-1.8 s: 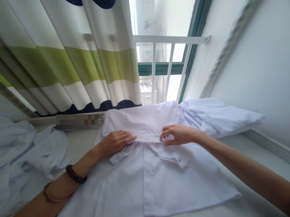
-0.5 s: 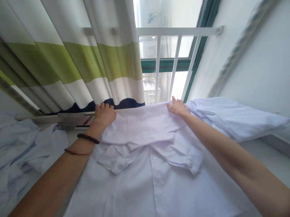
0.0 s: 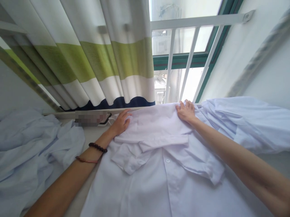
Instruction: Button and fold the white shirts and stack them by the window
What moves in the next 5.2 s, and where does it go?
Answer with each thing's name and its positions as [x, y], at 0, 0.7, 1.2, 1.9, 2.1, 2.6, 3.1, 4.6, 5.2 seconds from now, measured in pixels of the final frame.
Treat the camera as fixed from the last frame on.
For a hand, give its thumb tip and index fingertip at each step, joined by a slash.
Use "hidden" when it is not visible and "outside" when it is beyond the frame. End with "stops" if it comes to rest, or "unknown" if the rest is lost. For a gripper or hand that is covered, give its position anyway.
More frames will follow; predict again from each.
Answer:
white button-up shirt: [161, 160] [161, 160] [162, 159] [160, 155] [160, 155] [162, 157] [165, 164] [155, 133] [158, 134]
left hand: [130, 118]/[132, 115] [124, 118]/[129, 116] [124, 113]/[123, 110] [123, 105]/[116, 98] [127, 106]/[118, 97] [147, 132]/[148, 124] outside/[183, 211] [118, 106]/[117, 108] [148, 136]/[150, 129]
right hand: [177, 105]/[180, 102] [175, 104]/[178, 102] [182, 102]/[189, 96] [190, 98]/[188, 95] [183, 104]/[183, 99] [176, 130]/[175, 121] outside/[199, 191] [215, 109]/[210, 113] [168, 140]/[165, 126]

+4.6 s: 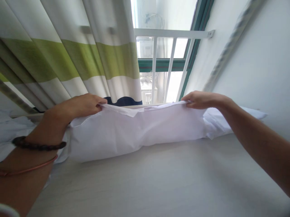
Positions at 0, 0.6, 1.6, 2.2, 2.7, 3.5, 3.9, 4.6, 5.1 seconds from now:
white button-up shirt: [138, 128] [142, 129] [140, 150] [142, 151] [142, 150] [147, 149] stops
left hand: [103, 104]/[102, 107] [132, 131]/[135, 126] [118, 145]/[123, 132] [135, 140]/[134, 130] [139, 130]/[140, 126] [148, 135]/[144, 132] [146, 126]/[142, 128] [143, 133]/[139, 130] [146, 135]/[142, 132]
right hand: [186, 105]/[183, 109] [150, 133]/[148, 122] [155, 137]/[153, 129] [150, 130]/[148, 130] [146, 122]/[145, 124] [178, 126]/[174, 120] unknown

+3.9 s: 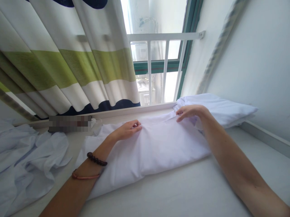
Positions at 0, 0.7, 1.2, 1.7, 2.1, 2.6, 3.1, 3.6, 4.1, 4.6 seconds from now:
white button-up shirt: [146, 148] [146, 148] [146, 149] [146, 148] [148, 147] [144, 137] [144, 139] [142, 155] [139, 158] [139, 158]
left hand: [143, 127]/[140, 129] [141, 133]/[137, 131] [144, 135]/[140, 133] [147, 133]/[147, 128] [144, 126]/[142, 126] [145, 120]/[144, 121] [135, 124]/[135, 121] [121, 138]/[122, 129] [102, 138]/[98, 138] [101, 137]/[100, 134]

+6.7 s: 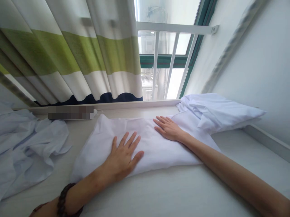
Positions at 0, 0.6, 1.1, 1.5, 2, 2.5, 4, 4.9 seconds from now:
white button-up shirt: [146, 143] [137, 140] [138, 139] [134, 137] [133, 141] [136, 140] [137, 141] [136, 138]
left hand: [142, 151]/[140, 137] [124, 133]/[121, 126] [116, 127]/[116, 120] [109, 130]/[106, 122] [99, 131]/[98, 124] [130, 127]/[131, 121] [109, 123]/[108, 123] [127, 126]/[127, 119]
right hand: [155, 126]/[154, 119] [145, 121]/[146, 114] [164, 115]/[165, 110] [145, 120]/[147, 114] [161, 120]/[162, 113] [145, 122]/[146, 115] [171, 118]/[170, 110] [147, 118]/[150, 113]

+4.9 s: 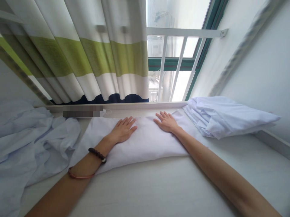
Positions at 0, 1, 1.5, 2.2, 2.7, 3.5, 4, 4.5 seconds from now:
left hand: [135, 126]/[134, 119] [143, 135]/[141, 125] [134, 132]/[130, 123] [130, 134]/[129, 125] [146, 148]/[149, 137] [123, 129]/[122, 122] [121, 123]/[118, 117] [124, 125]/[122, 118]
right hand: [154, 119]/[156, 114] [154, 122]/[157, 116] [144, 128]/[142, 121] [150, 138]/[150, 128] [157, 134]/[157, 124] [159, 123]/[163, 117] [171, 118]/[173, 113] unknown

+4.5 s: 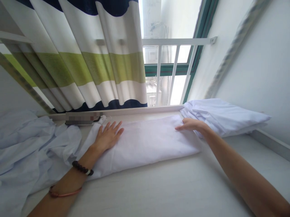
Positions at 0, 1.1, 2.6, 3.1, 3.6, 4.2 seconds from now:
white button-up shirt: [143, 142] [147, 144] [161, 129] [140, 137] [135, 140] [138, 137]
left hand: [123, 130]/[122, 123] [123, 130]/[119, 129] [146, 144]/[147, 133] [120, 129]/[121, 127] [115, 125]/[118, 131] [125, 133]/[123, 131]

